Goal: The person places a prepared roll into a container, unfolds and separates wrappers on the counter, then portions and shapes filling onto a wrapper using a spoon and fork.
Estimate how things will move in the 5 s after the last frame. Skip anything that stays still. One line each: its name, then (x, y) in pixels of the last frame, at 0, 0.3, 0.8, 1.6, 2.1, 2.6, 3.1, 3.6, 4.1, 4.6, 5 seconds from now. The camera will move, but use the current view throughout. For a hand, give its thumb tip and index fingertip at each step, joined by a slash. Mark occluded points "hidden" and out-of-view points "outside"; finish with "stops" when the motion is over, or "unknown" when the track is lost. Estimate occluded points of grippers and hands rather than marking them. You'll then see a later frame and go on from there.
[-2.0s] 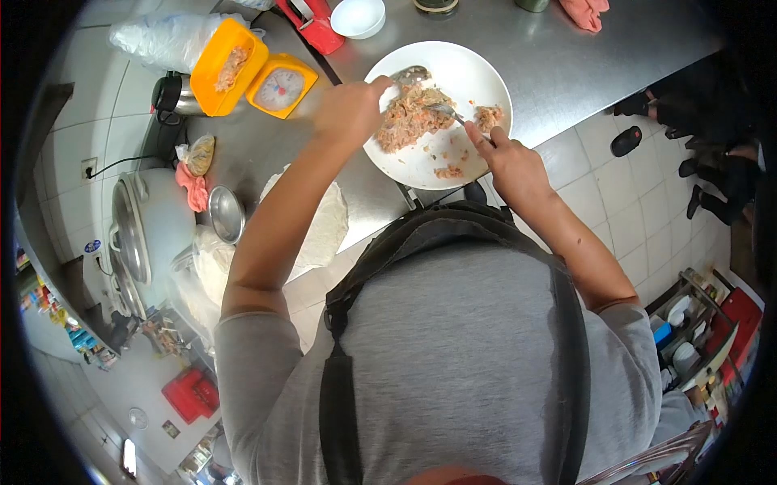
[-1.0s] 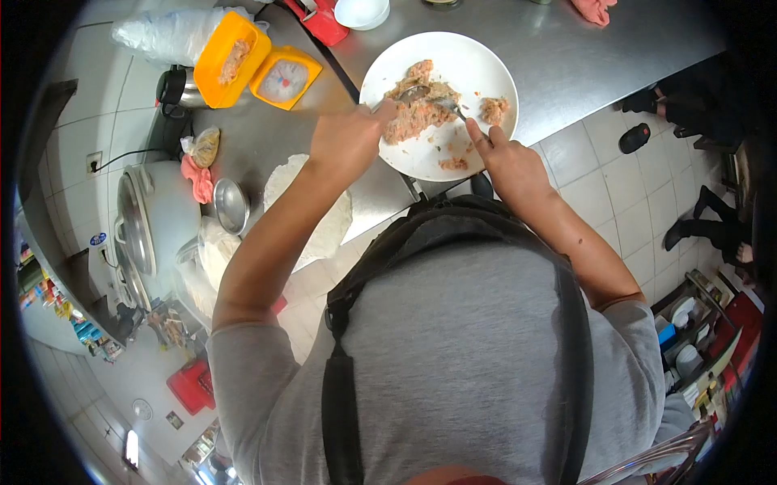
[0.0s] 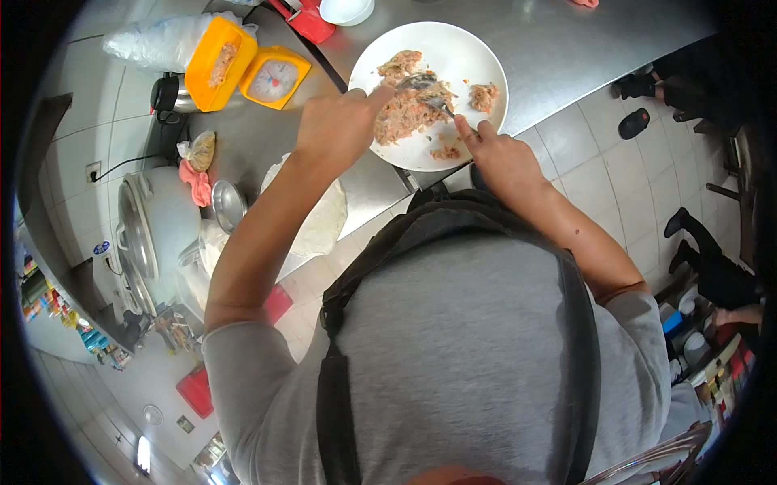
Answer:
metal spoon: (407, 82) (413, 90) (396, 105) (406, 103) (395, 90) (399, 118) (377, 104) (379, 92) (394, 93) (400, 89) (401, 80)
metal fork: (447, 110) (446, 114) (463, 106) (471, 112) (452, 96) (443, 114) (444, 104) (448, 94) (440, 94) (439, 91) (444, 79)
left hand: (364, 108)/(391, 90) (374, 111)/(397, 95) (352, 125)/(374, 109) (359, 112)/(382, 101) (348, 104)/(374, 91) (354, 130)/(377, 123) (335, 123)/(359, 108) (350, 104)/(361, 95) (361, 101)/(368, 96) (373, 93)/(378, 89) (378, 83)/(381, 80)
right hand: (487, 150)/(465, 113) (488, 151)/(464, 116) (519, 145)/(482, 108) (522, 134)/(490, 110) (521, 130)/(482, 100) (496, 154)/(456, 114) (494, 137)/(464, 105) (496, 120)/(468, 96) (480, 98)/(457, 90) (479, 93)/(463, 89) (481, 77)/(467, 75)

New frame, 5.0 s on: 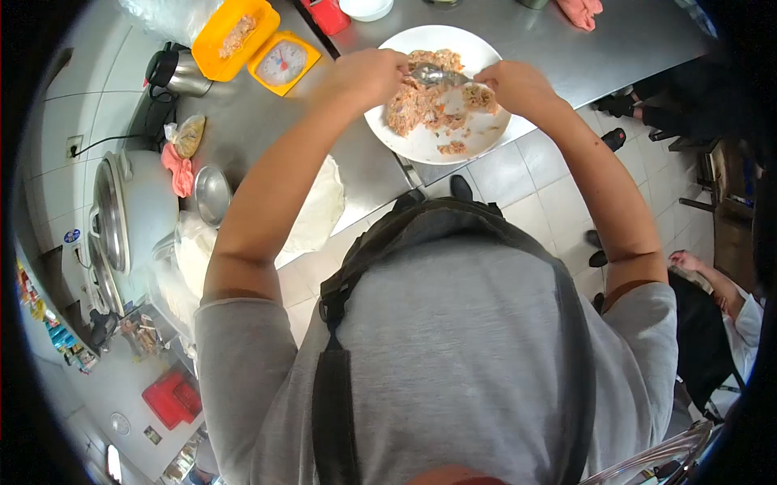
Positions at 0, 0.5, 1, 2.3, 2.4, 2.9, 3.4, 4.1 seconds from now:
metal spoon: (421, 73) (408, 70) (414, 65) (388, 103) (389, 94) (388, 116) (413, 116) (380, 108)
metal fork: (458, 79) (460, 76) (481, 79) (454, 97) (456, 90) (441, 114) (443, 92) (438, 101)
left hand: (399, 72)/(400, 71) (385, 69)/(391, 66) (380, 72)/(386, 66) (353, 129)/(374, 110) (347, 124)/(372, 104) (362, 145)/(387, 120) (380, 142)/(402, 122) (361, 135)/(382, 111)
right hand: (493, 80)/(479, 77) (500, 87)/(483, 80) (528, 106)/(507, 88) (494, 129)/(468, 98) (502, 129)/(474, 97) (491, 142)/(465, 116) (500, 120)/(471, 97) (483, 117)/(456, 101)

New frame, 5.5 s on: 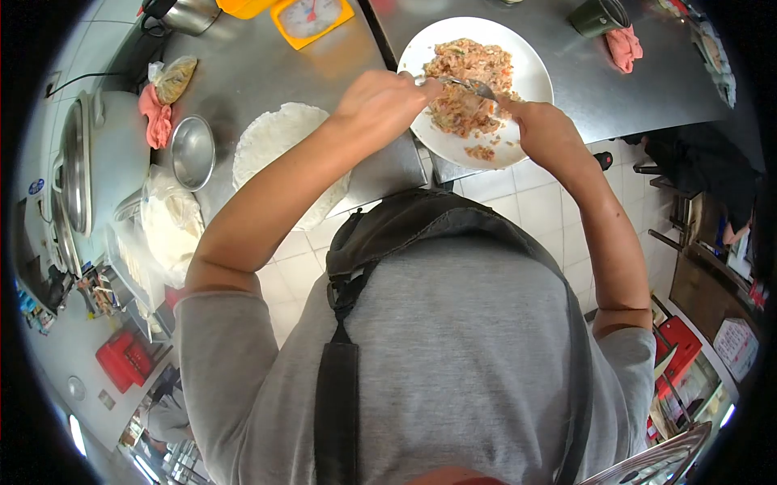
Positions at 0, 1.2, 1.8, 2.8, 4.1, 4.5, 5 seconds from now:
metal spoon: (433, 80) (479, 75) (474, 95) (488, 80) (454, 78) (451, 76) (465, 83)
metal fork: (484, 91) (500, 90) (504, 110) (512, 86) (480, 108) stops
left hand: (405, 97)/(431, 84) (439, 82)/(459, 73) (430, 108)/(456, 98) (452, 91)/(474, 79) (406, 84)/(442, 75) (411, 86)/(444, 76) (424, 92)/(447, 84)
right hand: (526, 123)/(503, 99) (529, 107)/(513, 93) (526, 131)/(512, 114) (541, 111)/(523, 89) (506, 127)/(492, 112) stops

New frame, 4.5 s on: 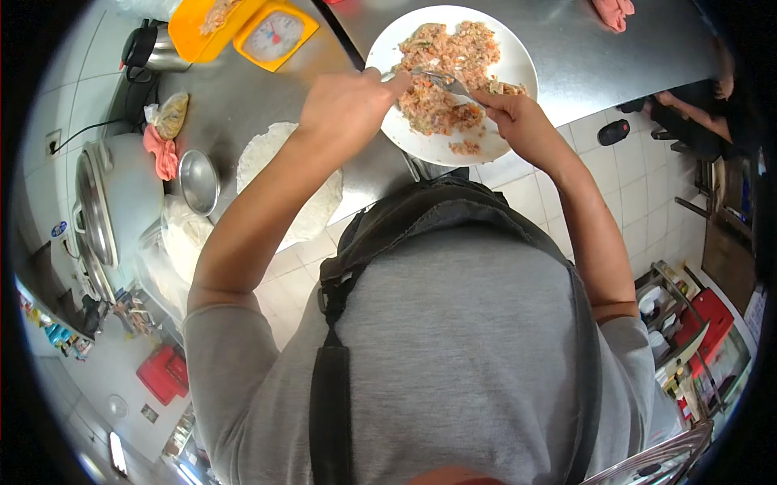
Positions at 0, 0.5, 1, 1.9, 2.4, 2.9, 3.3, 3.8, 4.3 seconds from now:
metal spoon: (412, 73) (430, 77) (458, 80) (399, 29) (420, 103) (422, 106) (402, 100) (420, 95) (431, 97)
metal fork: (459, 90) (461, 95) (478, 103) (482, 125) (476, 125) (505, 120) (485, 121) (465, 123) (496, 123)
left hand: (372, 92)/(405, 74) (388, 95)/(412, 81) (402, 119)/(427, 90) (355, 69)/(378, 40) (377, 125)/(413, 103) (384, 128)/(420, 108) (365, 127)/(395, 102) (393, 110)/(415, 96) (375, 130)/(408, 104)
right hand: (490, 108)/(473, 94) (489, 111)/(474, 96) (505, 126)/(481, 110) (523, 165)/(509, 138) (505, 148)/(492, 131) (539, 161)/(527, 138) (516, 150)/(503, 128) (502, 150)/(485, 131) (539, 153)/(528, 137)

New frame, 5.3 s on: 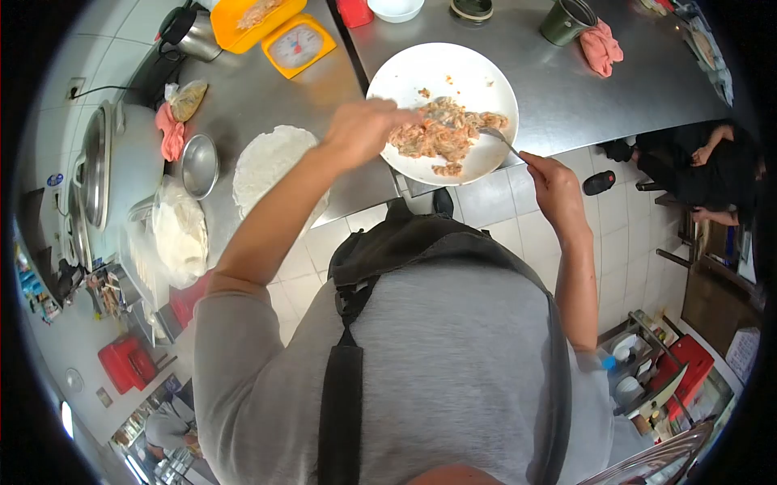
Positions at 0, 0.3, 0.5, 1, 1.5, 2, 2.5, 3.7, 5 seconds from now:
metal spoon: (427, 119) (417, 110) (400, 123) (369, 147) (392, 109) (402, 128) (365, 126) (435, 144) (414, 145)
metal fork: (504, 141) (505, 130) (429, 111) (454, 102) (476, 95) (494, 90) (489, 134) (508, 135) (480, 142)
left hand: (390, 120)/(416, 116) (371, 138)/(399, 123) (365, 146)/(385, 131) (342, 174)/(349, 158) (358, 136)/(371, 117) (367, 155)/(386, 132) (360, 164)/(364, 140) (411, 186)/(424, 150) (390, 171)/(399, 148)
right hand: (533, 165)/(525, 150) (535, 158)/(527, 142) (467, 143)/(462, 131) (623, 60)/(609, 52) unknown

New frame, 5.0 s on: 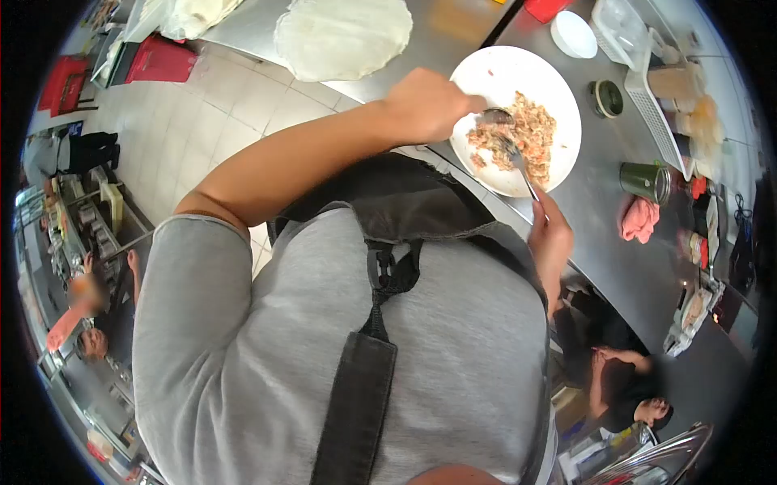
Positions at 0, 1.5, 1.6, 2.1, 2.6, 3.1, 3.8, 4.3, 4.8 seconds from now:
metal spoon: (488, 115) (494, 110) (502, 122) (538, 102) (491, 112) (495, 111) (516, 96) (486, 121) (535, 161)
metal fork: (522, 170) (542, 190) (531, 186) (533, 190) (548, 193) (525, 153) (536, 134) (551, 170) (569, 162)
left hand: (450, 108)/(474, 103) (446, 104)/(475, 101) (457, 106)/(485, 104) (519, 82)/(527, 83) (457, 93)/(475, 103) (451, 101)/(476, 101) (480, 89)/(501, 83) (444, 112)/(467, 112) (507, 164)/(515, 161)
right hand: (538, 200)/(539, 185) (560, 220)/(559, 208) (550, 211)/(548, 202) (548, 217)/(549, 209) (561, 218)/(563, 209) (541, 182)/(541, 173) (554, 161)/(554, 154) (561, 202)/(563, 195) (578, 193)/(581, 184)

